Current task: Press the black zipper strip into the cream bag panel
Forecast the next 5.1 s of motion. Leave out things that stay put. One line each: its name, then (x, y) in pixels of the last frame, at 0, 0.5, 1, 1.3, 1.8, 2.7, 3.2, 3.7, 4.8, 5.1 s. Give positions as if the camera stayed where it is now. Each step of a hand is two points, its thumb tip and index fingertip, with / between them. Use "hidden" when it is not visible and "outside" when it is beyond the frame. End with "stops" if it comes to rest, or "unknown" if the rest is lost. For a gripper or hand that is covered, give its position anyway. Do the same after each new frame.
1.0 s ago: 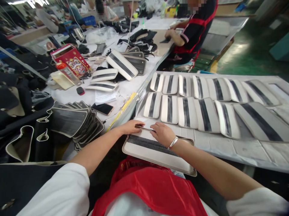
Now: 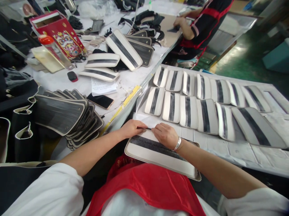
left hand: (145, 130)/(148, 128) (145, 131)/(148, 129) (146, 137)/(151, 132) (149, 138)/(153, 132) (153, 140)/(154, 133) (157, 170)/(154, 169) (157, 163)/(156, 161) (162, 173)/(161, 171) (174, 173)/(171, 173) (174, 170)/(175, 166)
right hand: (154, 131)/(154, 133) (154, 138)/(151, 134) (161, 142)/(160, 139) (166, 144)/(164, 140) (176, 146)/(173, 141) (167, 172)/(167, 172) (165, 164)/(166, 167) (185, 180)/(187, 180) (183, 174)/(184, 177) (186, 174)/(189, 173)

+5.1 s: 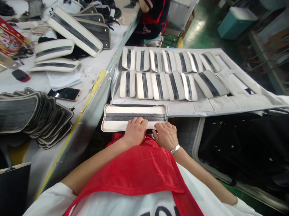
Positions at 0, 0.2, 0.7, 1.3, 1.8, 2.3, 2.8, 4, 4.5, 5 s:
cream bag panel with black stripe and black edging: (135, 118) (134, 118) (137, 117) (134, 118) (133, 118) (133, 118) (133, 118) (135, 115) (123, 119) (108, 125)
left hand: (146, 129)/(146, 127) (146, 129)/(147, 127) (152, 136)/(151, 134) (113, 136)/(113, 131) (110, 130)/(112, 131) (112, 129)/(112, 130) (111, 129)/(101, 115) (106, 128)/(96, 117) (28, 149)/(34, 144) (36, 148)/(23, 151)
right hand: (155, 129)/(157, 128) (158, 130)/(161, 127) (159, 127)/(158, 123) (122, 133)/(123, 131) (123, 130)/(125, 130) (123, 127)/(124, 125) (124, 136)/(116, 130) unknown

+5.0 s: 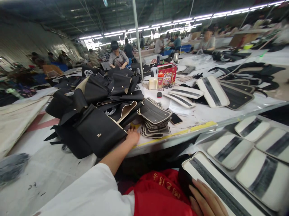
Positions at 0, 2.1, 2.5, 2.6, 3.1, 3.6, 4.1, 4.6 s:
cream bag panel with black stripe and black edging: (217, 187) hidden (235, 209) (235, 208) (235, 204) (235, 197) (235, 205) (239, 209)
yellow plastic scraper tool: (135, 127) (215, 164) (217, 166) (217, 166) (237, 178) (223, 165) (213, 155) (212, 155)
right hand: (191, 201)/(189, 186) (216, 170)/(220, 174) (218, 171)/(222, 176) (217, 171)/(221, 176) (234, 179)/(237, 184) (213, 148)/(218, 159) (198, 145)/(203, 151) (198, 147)/(201, 151)

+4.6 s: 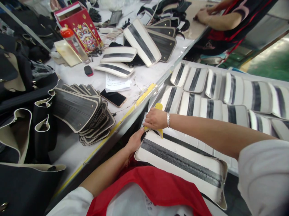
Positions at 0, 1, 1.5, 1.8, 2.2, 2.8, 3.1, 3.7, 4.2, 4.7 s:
cream bag panel with black stripe and black edging: (181, 164) (183, 164) (175, 160) (184, 169) (189, 169) (192, 169) (192, 169) (186, 165) (188, 164) (191, 166)
yellow plastic scraper tool: (158, 123) (169, 138) (209, 137) (251, 184) (234, 174) (240, 175) (249, 182) outside outside (240, 172)
left hand: (147, 133)/(147, 129) (154, 132)/(155, 129) (157, 134)/(157, 131) (222, 164)/(221, 159) (231, 178)/(230, 173) (231, 176)/(222, 170) (232, 176)/(225, 171) (229, 173)/(220, 168) (228, 170)/(219, 166) (229, 170)/(223, 164)
right hand: (143, 125)/(149, 124) (154, 129)/(162, 132) (218, 134)/(215, 129) (259, 179)/(250, 171) (239, 169)/(231, 162) (235, 157)/(231, 164) (248, 165)/(241, 178) outside (251, 214)/(219, 215) (241, 156)/(237, 162)

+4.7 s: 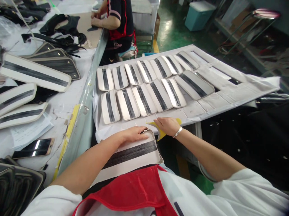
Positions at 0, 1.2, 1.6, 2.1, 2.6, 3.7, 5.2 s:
cream bag panel with black stripe and black edging: (127, 155) (123, 155) (123, 155) (123, 156) (122, 158) (121, 160) (119, 160)
yellow plastic scraper tool: (161, 130) (159, 127) (159, 126) (159, 129) (159, 131) (157, 139) (176, 164)
left hand: (149, 137)/(149, 133) (148, 135)/(145, 119) (147, 135)/(145, 118) (148, 136)/(147, 125) (148, 138)/(145, 134) (146, 141)/(142, 131) (153, 147)/(151, 135)
right hand: (154, 120)/(159, 124) (146, 122)/(152, 124) (146, 122)/(152, 124) (146, 123)/(152, 126) (145, 126)/(151, 128) (145, 131)/(152, 135) (173, 149)/(173, 163)

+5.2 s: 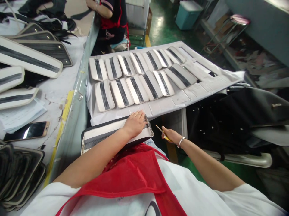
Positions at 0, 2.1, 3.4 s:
yellow plastic scraper tool: (165, 136) (162, 146) (161, 138)
left hand: (147, 122)/(145, 114) (146, 142)/(146, 131) (142, 139)/(146, 133)
right hand: (163, 124)/(163, 137) (160, 147)/(159, 151) (155, 138)/(154, 141)

